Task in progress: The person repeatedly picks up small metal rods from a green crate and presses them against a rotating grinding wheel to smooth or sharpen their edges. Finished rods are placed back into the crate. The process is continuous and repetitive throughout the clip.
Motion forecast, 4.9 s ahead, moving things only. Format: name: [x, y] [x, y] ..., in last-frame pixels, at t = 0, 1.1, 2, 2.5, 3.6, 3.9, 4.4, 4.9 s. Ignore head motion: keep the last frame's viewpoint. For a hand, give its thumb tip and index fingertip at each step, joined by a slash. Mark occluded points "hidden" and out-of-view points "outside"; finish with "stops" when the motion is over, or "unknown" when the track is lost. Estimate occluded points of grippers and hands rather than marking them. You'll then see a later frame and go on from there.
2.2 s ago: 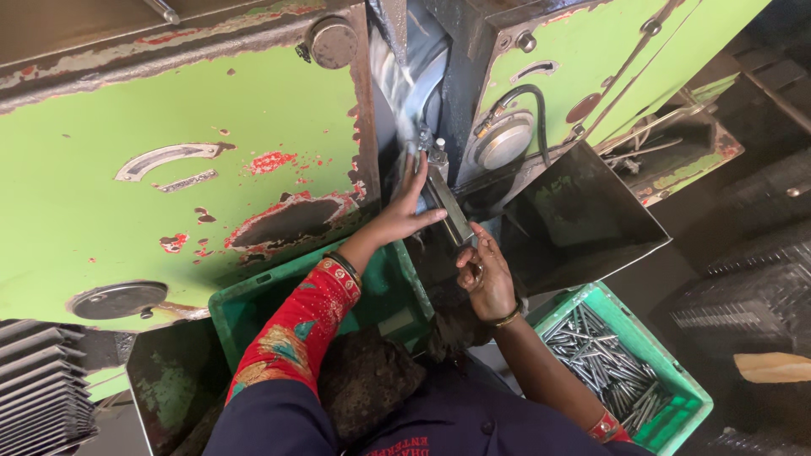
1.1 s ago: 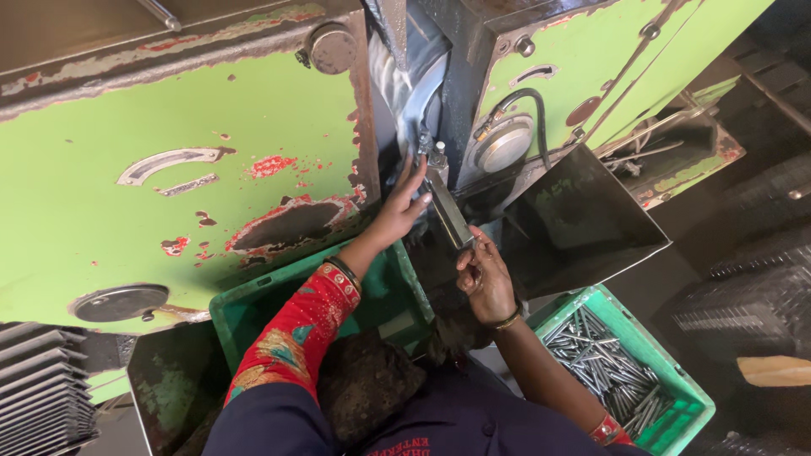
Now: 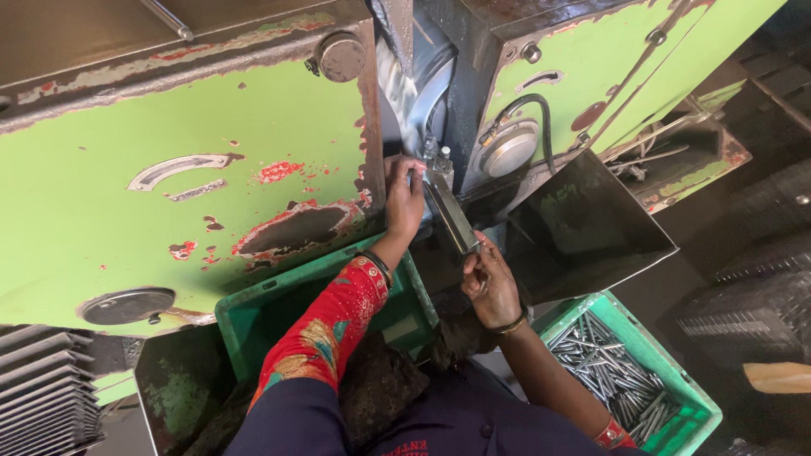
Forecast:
bunch of small metal rods: hidden hidden hidden hidden hidden [595, 393] [564, 409] [585, 387]
left hand: [419, 168]/[419, 168] [520, 191]/[529, 181] [535, 399]/[546, 347] [542, 414]/[573, 376] [552, 396]/[565, 370] [566, 368]/[563, 345] [561, 360]/[560, 341] [558, 361]/[557, 341]
right hand: [489, 249]/[475, 234] [525, 258]/[524, 229] [587, 441]/[609, 395] [565, 450]/[587, 398] [586, 419]/[590, 389] [582, 405]/[596, 378] [550, 403]/[547, 402] [578, 370]/[574, 369]

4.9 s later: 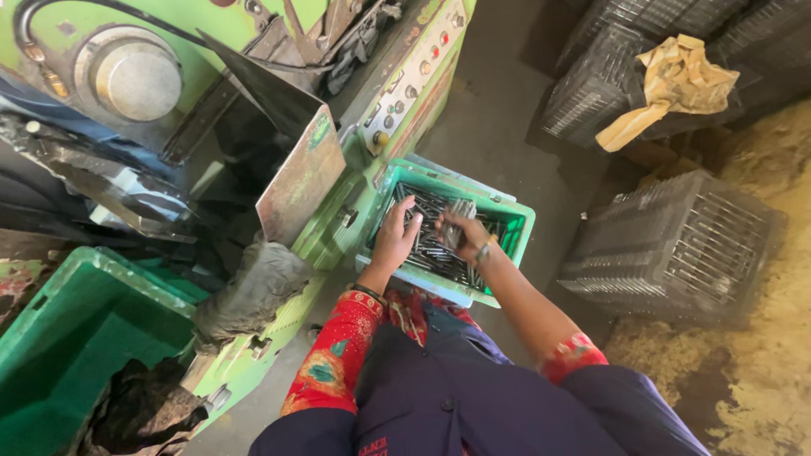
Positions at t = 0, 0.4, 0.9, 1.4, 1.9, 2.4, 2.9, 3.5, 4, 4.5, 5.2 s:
bunch of small metal rods: [456, 223] [463, 223] [450, 246] [462, 217] [466, 260] [248, 217] [246, 181] [265, 161] [244, 183] [272, 160] [230, 195]
left hand: [419, 218]/[411, 198] [417, 214]/[410, 195] [416, 209]/[408, 192] [438, 204]/[437, 180] [210, 215]/[208, 162] [103, 137]/[26, 97] [162, 157]/[39, 91] [171, 165]/[35, 101] [192, 176]/[35, 100] [172, 164]/[38, 97] [180, 164]/[37, 94]
right hand: [444, 211]/[441, 211] [449, 211]/[447, 211] [438, 240]/[434, 238] [456, 203]/[451, 203] [463, 242]/[450, 232] [247, 209]/[224, 199] [238, 179]/[229, 181] [254, 146]/[245, 138] [229, 170]/[224, 176] [264, 149]/[257, 146] [212, 198]/[184, 160]

